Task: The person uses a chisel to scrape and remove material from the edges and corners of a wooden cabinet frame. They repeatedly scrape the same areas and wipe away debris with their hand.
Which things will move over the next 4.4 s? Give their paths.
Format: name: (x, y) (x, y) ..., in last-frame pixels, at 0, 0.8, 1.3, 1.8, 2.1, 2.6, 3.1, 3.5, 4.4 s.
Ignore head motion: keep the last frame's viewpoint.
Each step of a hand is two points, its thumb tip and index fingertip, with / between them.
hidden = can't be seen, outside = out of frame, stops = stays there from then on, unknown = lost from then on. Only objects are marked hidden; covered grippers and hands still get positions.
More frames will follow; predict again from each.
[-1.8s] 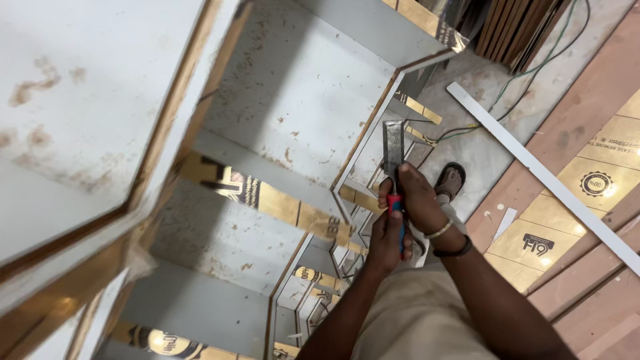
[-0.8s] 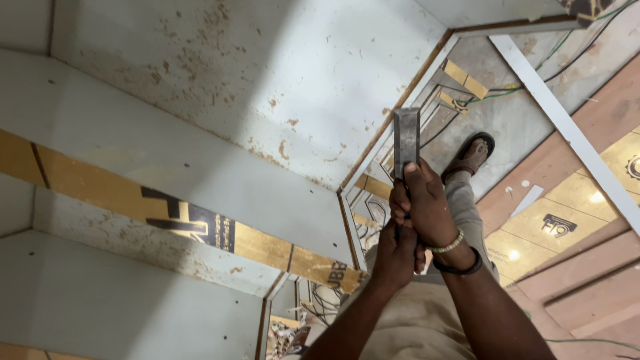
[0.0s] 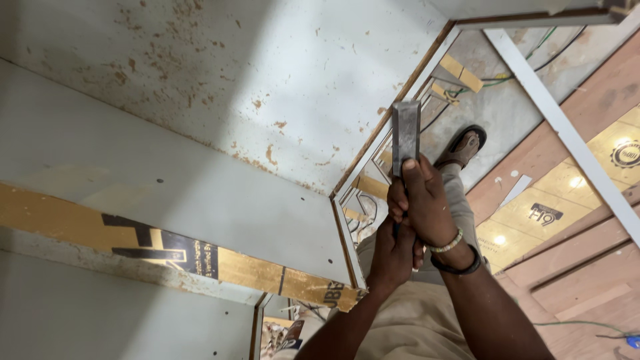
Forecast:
chisel with blue and red handle: (406, 172) (411, 166) (413, 161) (557, 219) outside outside outside (578, 146) (549, 43)
left hand: (409, 219)/(415, 233) (417, 212)/(423, 225) (419, 212)/(425, 225) (378, 172)/(367, 154) (357, 153)/(363, 155) (359, 149)/(368, 155) (356, 152)/(359, 152) (351, 157)/(353, 150) (393, 78)/(402, 65)
right hand: (408, 161)/(397, 179) (413, 153)/(402, 172) (411, 152)/(402, 170) (566, 193)/(546, 212) outside outside (607, 146)/(613, 167) (541, 135)/(560, 150) (531, 45)/(547, 57)

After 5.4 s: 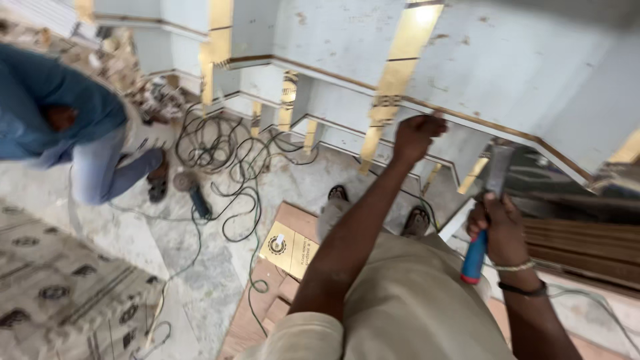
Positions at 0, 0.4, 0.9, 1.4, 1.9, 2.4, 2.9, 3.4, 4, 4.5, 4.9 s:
chisel with blue and red handle: (488, 208) (437, 212) (430, 248) (455, 213) (395, 209) (392, 208) (407, 158) (409, 148) (416, 151) stops
left hand: (436, 122)/(442, 124) (453, 184)/(457, 184) (459, 212)/(448, 216) (422, 183)/(422, 187) (454, 122)/(452, 120) (400, 175)/(392, 180) (378, 165)/(386, 163) (385, 157)/(388, 157) (389, 161)/(396, 161) (390, 165)/(394, 165) (391, 166)/(396, 165)
right hand: (488, 194)/(485, 206) (437, 209)/(426, 210) (422, 242)/(413, 245) (462, 215)/(450, 210) (402, 211)/(401, 204) (396, 208)/(401, 204) (420, 155)/(420, 144) (427, 145)/(422, 136) (432, 147)/(426, 139) (434, 148)/(425, 143) (437, 148)/(427, 146)

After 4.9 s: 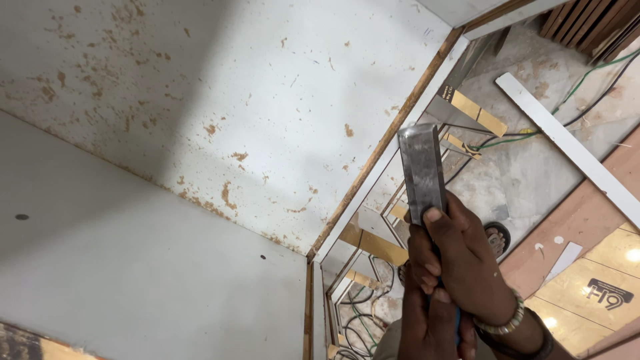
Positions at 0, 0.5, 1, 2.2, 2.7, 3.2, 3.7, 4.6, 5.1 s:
chisel with blue and red handle: (430, 230) (433, 228) (436, 224) (437, 225) (438, 221) (598, 248) (633, 275) (604, 213) (583, 211)
left hand: (440, 282)/(437, 255) (446, 281)/(434, 249) (446, 279)/(441, 255) (452, 279)/(439, 251) (453, 276)/(441, 250) (461, 254)/(453, 234) (385, 129)/(395, 126) (392, 147)/(399, 140) (396, 145)/(404, 140)
right hand: (429, 204)/(417, 219) (433, 203)/(418, 215) (436, 202)/(424, 218) (436, 200)/(426, 217) (435, 197)/(424, 212) (616, 238)/(586, 242) (630, 271)/(609, 277) (595, 202)/(581, 214) (576, 201)/(562, 215)

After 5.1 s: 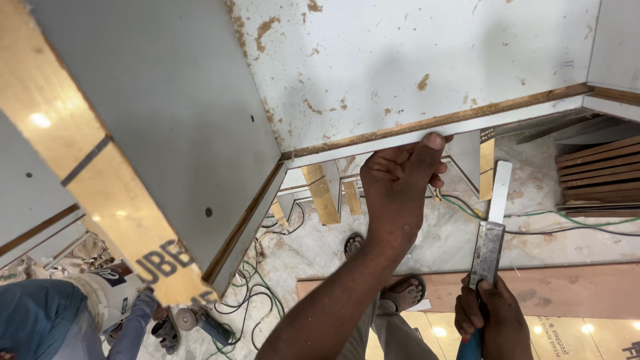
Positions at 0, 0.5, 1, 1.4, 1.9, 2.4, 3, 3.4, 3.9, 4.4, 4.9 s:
chisel with blue and red handle: (480, 292) (477, 291) (490, 326) outside outside (410, 235) (391, 219) (390, 222) (389, 222) (387, 211) (392, 213)
left hand: (435, 138)/(442, 140) (469, 164)/(466, 162) (505, 154)/(511, 35) outside outside (382, 265)/(370, 294) (348, 257)/(362, 255) (350, 265)/(362, 260) (352, 264)/(366, 259) (353, 252)/(363, 257) (363, 250)/(372, 260)
right hand: (483, 283)/(464, 284) (481, 282)/(463, 284) (497, 309)/(478, 311) outside outside (439, 218)/(414, 222) (414, 197)/(392, 197) (413, 198)/(390, 203) (412, 199)/(390, 203) (409, 190)/(386, 195) (415, 190)/(391, 194)

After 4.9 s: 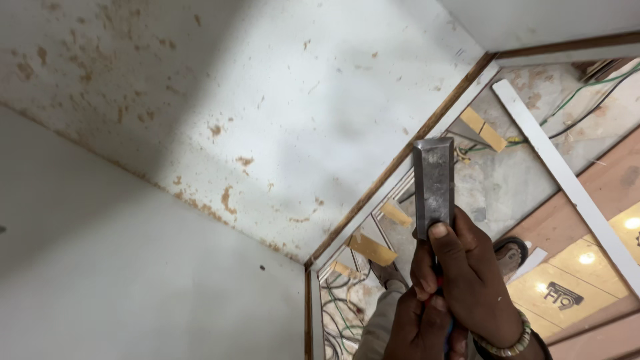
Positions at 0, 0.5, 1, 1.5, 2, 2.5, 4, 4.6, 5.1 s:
chisel with blue and red handle: (436, 244) (439, 240) (440, 241) (442, 241) (442, 238) (445, 237) (451, 228) (457, 226) (457, 224)
left hand: (437, 291)/(454, 289) (441, 292)/(457, 281) (446, 289)/(466, 300) (448, 291)/(471, 291) (448, 290)/(467, 285) (455, 285)/(479, 302) (463, 277)/(485, 292) (469, 274)/(490, 288) (470, 274)/(491, 287)
right hand: (438, 221)/(422, 236) (442, 218)/(428, 235) (445, 218)/(426, 233) (444, 218)/(427, 231) (445, 216)/(433, 235) (449, 213)/(435, 232) (457, 205)/(445, 225) (463, 203)/(452, 224) (465, 198)/(452, 222)

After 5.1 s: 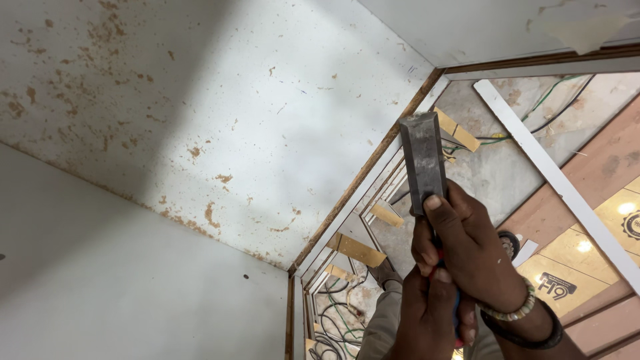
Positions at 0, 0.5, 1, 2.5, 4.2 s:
chisel with blue and red handle: (430, 220) (432, 218) (435, 216) (446, 204) (361, 207)
left hand: (445, 266)/(466, 278) (448, 261)/(469, 282) (448, 260)/(471, 278) (457, 250)/(478, 270) (373, 210)/(374, 210)
right hand: (434, 196)/(424, 219) (434, 194)/(427, 214) (437, 191)/(428, 211) (447, 178)/(436, 201) (396, 165)/(395, 148)

